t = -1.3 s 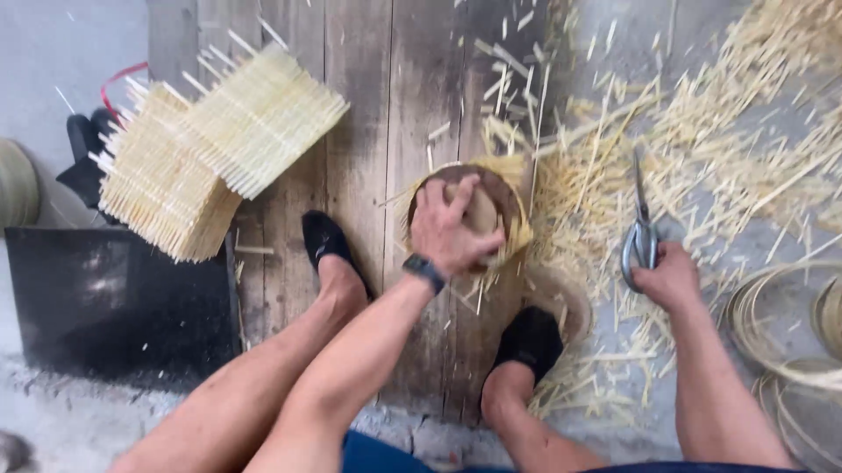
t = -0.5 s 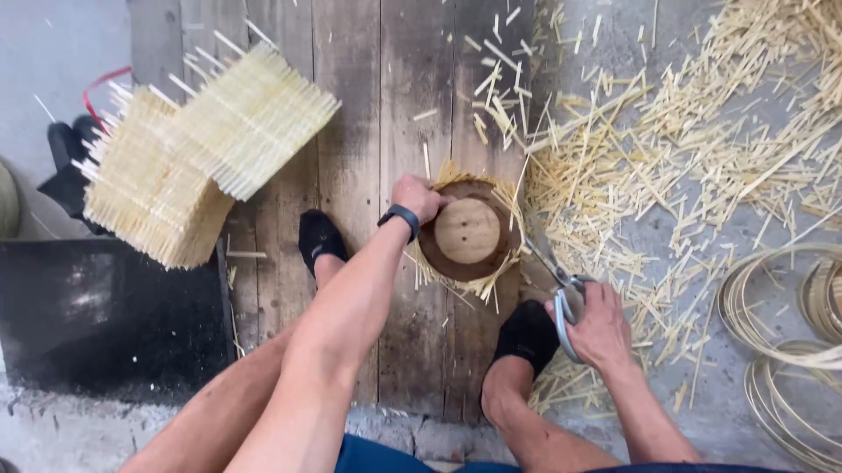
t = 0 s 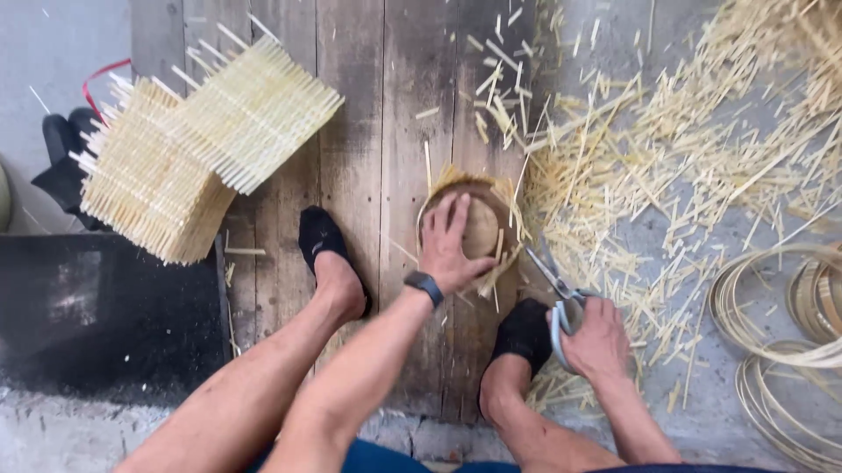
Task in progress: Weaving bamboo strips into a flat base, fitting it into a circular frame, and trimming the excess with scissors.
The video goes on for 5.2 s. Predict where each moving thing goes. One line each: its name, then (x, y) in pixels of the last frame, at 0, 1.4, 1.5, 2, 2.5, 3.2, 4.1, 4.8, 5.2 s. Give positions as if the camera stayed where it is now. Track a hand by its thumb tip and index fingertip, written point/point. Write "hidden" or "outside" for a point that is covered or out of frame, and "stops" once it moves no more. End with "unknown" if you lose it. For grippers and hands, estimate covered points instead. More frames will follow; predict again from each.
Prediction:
large metal scissors: (562, 290) (555, 225) (561, 223) (565, 227) (572, 223) (569, 224) (570, 221) (555, 215) (562, 221)
round wooden mold with knob: (471, 227) (487, 237) (482, 231) (481, 231) (484, 234) (489, 231) (490, 233) stops
round woven bamboo tray: (471, 229) (486, 238) (479, 232) (480, 232) (483, 234) (487, 229) (488, 232) stops
left hand: (494, 263)/(465, 193) (487, 276)/(506, 214) (474, 274)/(501, 212) (500, 264)/(502, 200) (504, 269)/(494, 199) (496, 271)/(510, 211) (515, 266)/(499, 199) (497, 272)/(511, 217) (478, 279)/(521, 235)
right hand: (550, 314)/(586, 300) (556, 243)/(592, 234) (585, 239)/(599, 243) (586, 244)/(602, 240) (573, 245)/(607, 231) (591, 238)/(607, 244) (595, 237)/(609, 233) (564, 235)/(595, 227) (567, 240)/(600, 232)

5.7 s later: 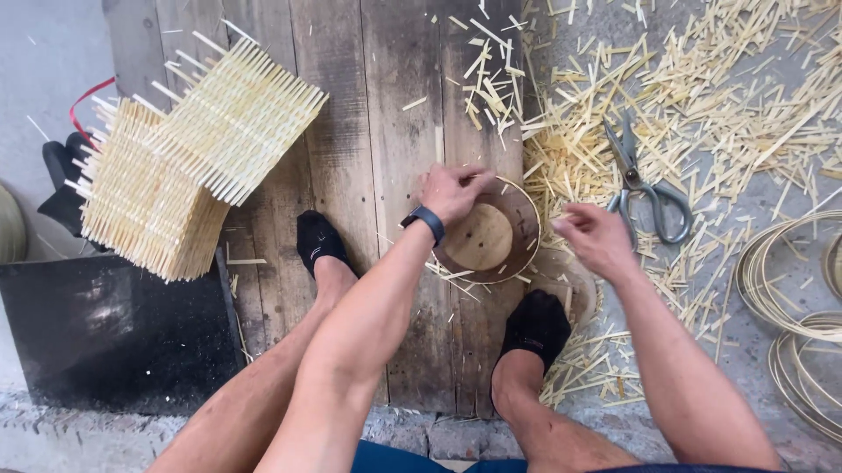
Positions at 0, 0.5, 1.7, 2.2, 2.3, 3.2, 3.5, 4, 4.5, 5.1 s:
round wooden mold with knob: (482, 234) (486, 232) (493, 224) (503, 235) (503, 237) (514, 254) (573, 269) (510, 223) (500, 214) hidden
round woven bamboo tray: (485, 230) (490, 230) (488, 220) (503, 204) (501, 202) (479, 228) (463, 240) hidden hidden hidden
square woven bamboo mat: (242, 121) (242, 121) (242, 121) (242, 121) (242, 121) (242, 121) (242, 121) (246, 124) (381, 142) (463, 215)
left hand: (483, 171)/(472, 169) (468, 169)/(459, 164) (453, 246)/(453, 231) (482, 215)/(485, 193) (482, 214)/(483, 193) (449, 203)/(461, 195) (412, 230)/(418, 235) (293, 148)/(271, 108) (404, 211)/(421, 188) (418, 210)/(400, 194)
right hand: (551, 224)/(566, 208) (539, 232)/(541, 230) (530, 243)/(546, 231) (476, 257)/(514, 228) (476, 255)/(513, 226) (543, 257)/(542, 238) (619, 286)/(596, 227) (543, 233)/(523, 200) (535, 237)/(540, 213) (533, 213)/(540, 201)

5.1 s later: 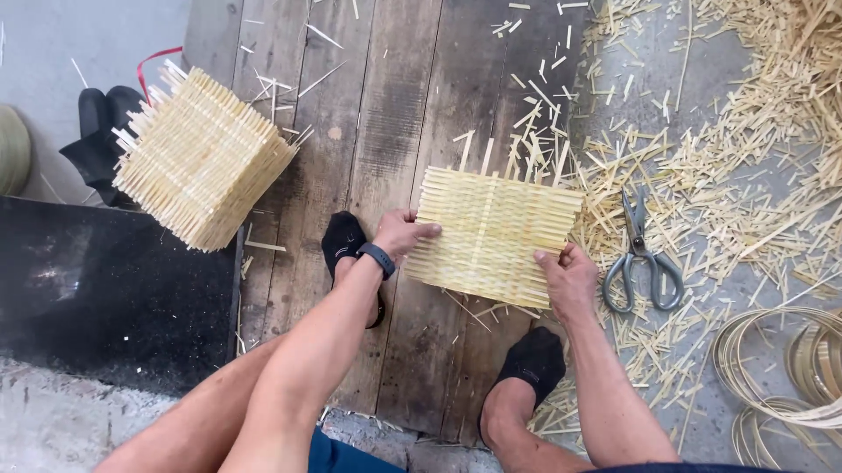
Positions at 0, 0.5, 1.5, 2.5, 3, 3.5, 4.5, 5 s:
thin bamboo hoop: hidden hidden (667, 327) (534, 250) (510, 235) (496, 232) (495, 239) (495, 247)
left hand: (437, 230)/(420, 213) (425, 215)/(398, 195) (588, 344)/(613, 314) (462, 210)/(469, 235) (430, 195)/(446, 197) (446, 216)/(442, 208) (444, 228)/(438, 217) (481, 200)/(482, 186)
right hand: (539, 253)/(545, 245) (644, 274)/(670, 268) (767, 337)/(750, 323) (611, 213)/(594, 238) (582, 229)/(580, 215) (550, 238)/(556, 232) (551, 241)/(558, 239) (531, 253)/(536, 272)

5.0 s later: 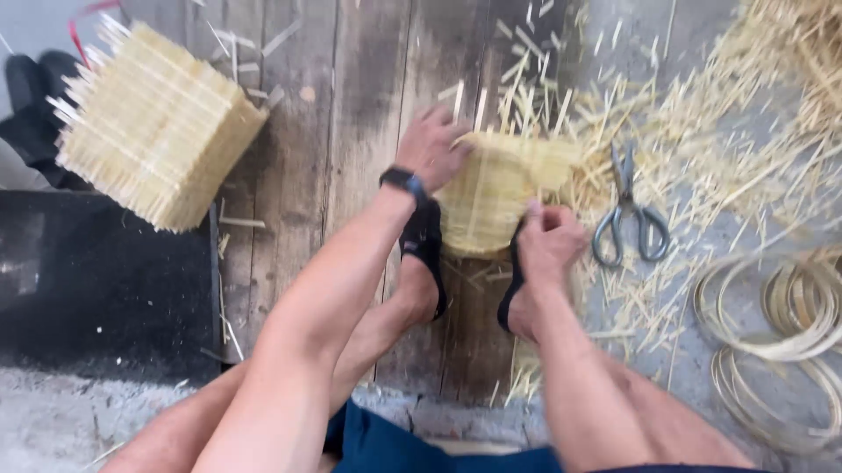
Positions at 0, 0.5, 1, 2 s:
square woven bamboo mat: (497, 193) (503, 177) (484, 182) (490, 174)
thin bamboo hoop: (487, 197) (495, 180) (486, 180) (490, 172)
left hand: (470, 146)/(470, 131) (500, 122)/(497, 128) (496, 119)/(490, 128) (451, 127)/(445, 128)
right hand: (524, 201)/(529, 220) (480, 225)/(476, 240) (513, 127)/(513, 125) (461, 119)/(478, 125)

